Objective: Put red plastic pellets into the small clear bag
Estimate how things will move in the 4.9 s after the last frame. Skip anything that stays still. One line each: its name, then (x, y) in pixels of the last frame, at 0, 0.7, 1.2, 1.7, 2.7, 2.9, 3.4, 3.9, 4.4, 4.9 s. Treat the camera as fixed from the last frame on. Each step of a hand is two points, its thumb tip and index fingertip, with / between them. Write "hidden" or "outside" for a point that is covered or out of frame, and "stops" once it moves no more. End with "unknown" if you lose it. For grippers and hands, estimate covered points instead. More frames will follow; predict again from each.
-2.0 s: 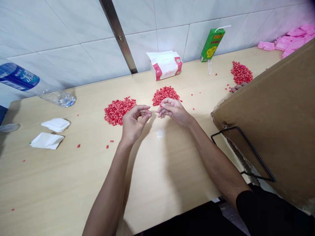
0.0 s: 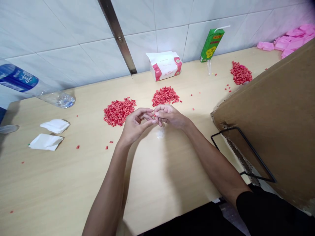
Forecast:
red plastic pellet: hidden hidden hidden hidden hidden hidden (163, 102) (160, 108) stops
left hand: (158, 122)/(154, 113) (158, 122)/(152, 117) (158, 123)/(152, 117) (158, 123)/(152, 118) (155, 125)/(155, 122) (161, 132)/(159, 129) (160, 124)/(160, 129) (159, 121)/(158, 120) (159, 119)/(158, 117) (156, 116)/(155, 113)
right hand: (155, 114)/(155, 115) (154, 117)/(154, 118) (154, 117)/(154, 118) (154, 118)/(155, 118) (162, 107)/(160, 106) (162, 108)/(162, 108) (163, 102)/(164, 103) (160, 109)/(161, 108) stops

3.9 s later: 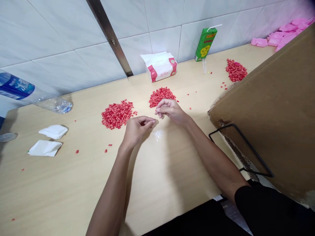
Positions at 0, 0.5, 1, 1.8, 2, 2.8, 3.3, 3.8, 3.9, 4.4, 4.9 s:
red plastic pellet: (157, 109) (156, 111) (157, 110) (153, 114) (152, 114) (149, 112) (148, 113) stops
left hand: (156, 121)/(155, 121) (156, 120)/(155, 118) (153, 117)/(152, 115) (151, 117)/(145, 108) (151, 117)/(144, 108) (147, 116)/(145, 108) (148, 116)/(144, 110) (145, 118)/(145, 109) (145, 118)/(145, 109) (146, 121)/(146, 108) (149, 121)/(147, 108)
right hand: (156, 110)/(158, 109) (156, 110)/(158, 110) (157, 109)/(159, 109) (153, 114)/(155, 113) (151, 114)/(154, 113) (148, 112)/(151, 111) (146, 114)/(150, 113) (145, 114)/(149, 114) (146, 115)/(149, 115) (147, 115)/(148, 115) (149, 115)/(149, 116)

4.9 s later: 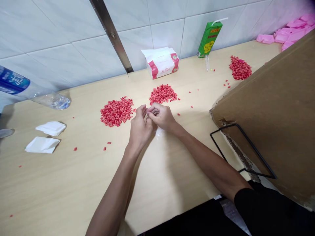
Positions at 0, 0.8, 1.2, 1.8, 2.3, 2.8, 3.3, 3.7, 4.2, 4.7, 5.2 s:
left hand: (149, 120)/(147, 106) (149, 120)/(147, 105) (148, 120)/(147, 105) (144, 113)/(144, 110) (145, 113)/(147, 114) (145, 113)/(147, 115) (145, 113)/(147, 115) (146, 113)/(147, 112) (148, 114)/(147, 114) (145, 114)/(145, 115) (127, 115)/(125, 109)
right hand: (149, 113)/(149, 114) (149, 114)/(150, 115) (150, 114)/(150, 115) (147, 110)/(152, 109) (145, 112)/(150, 111) (145, 112)/(150, 111) (144, 113)/(150, 112) (146, 110)/(149, 111) (147, 112)/(149, 112) (147, 107)/(148, 108) (173, 105)/(172, 105)

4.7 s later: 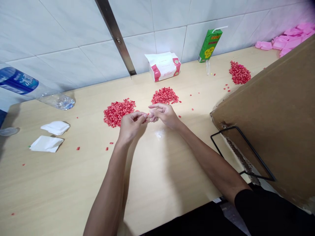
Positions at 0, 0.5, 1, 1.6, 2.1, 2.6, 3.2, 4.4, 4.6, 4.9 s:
red plastic pellet: (180, 117) (180, 117) (180, 117) (169, 115) (164, 115) (156, 118) (157, 118) (155, 114) (153, 111) (152, 111)
left hand: (148, 115)/(148, 117) (131, 116)/(129, 111) (149, 131)/(149, 131) (149, 131)/(153, 130) (156, 129)/(158, 126) (155, 118)/(149, 114) (153, 116)/(152, 116) (155, 114)/(154, 113) (152, 112)/(152, 110) (151, 112)/(148, 106)
right hand: (150, 109)/(151, 109) (175, 107)/(174, 107) (186, 118)/(181, 117) (172, 117)/(169, 116) (168, 118)/(164, 116) (162, 124)/(155, 124) (158, 124)/(157, 120) (154, 117)/(157, 115) (153, 114)/(156, 113) (151, 112)/(155, 112)

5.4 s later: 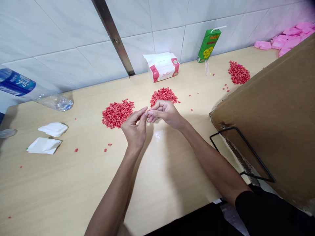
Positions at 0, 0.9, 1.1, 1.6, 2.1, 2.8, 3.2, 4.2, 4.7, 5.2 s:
left hand: (147, 113)/(146, 107) (148, 112)/(146, 108) (147, 112)/(146, 108) (146, 112)/(145, 107) (146, 112)/(145, 108) (146, 112)/(146, 108) (146, 112)/(147, 107) (131, 115)/(131, 114) (153, 136)/(154, 136) (153, 133)/(155, 135)
right hand: (147, 113)/(152, 113) (146, 114)/(152, 112) (146, 114)/(152, 112) (144, 114)/(151, 112) (144, 114)/(151, 112) (145, 112)/(151, 112) (146, 111)/(152, 111) (169, 106)/(168, 104) (172, 105)/(169, 105) (165, 98)/(166, 101)

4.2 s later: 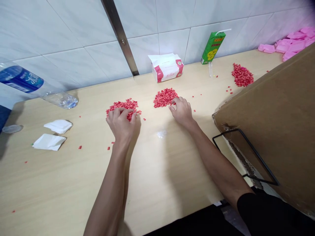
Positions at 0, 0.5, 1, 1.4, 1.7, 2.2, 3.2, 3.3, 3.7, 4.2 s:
red plastic pellet: hidden hidden (169, 100) (166, 102) (163, 105) (162, 107) (152, 111) stops
left hand: (135, 114)/(135, 113) (155, 135)/(157, 136) (156, 133)/(158, 135) (156, 135)/(159, 137) (158, 132)/(159, 134) (161, 129)/(160, 126) (152, 111)/(149, 111) stops
right hand: (172, 106)/(171, 104) (175, 105)/(172, 105) (169, 98)/(169, 102) (166, 100)/(167, 103) (165, 104)/(165, 104) (163, 106)/(163, 106) (152, 111)/(153, 113) stops

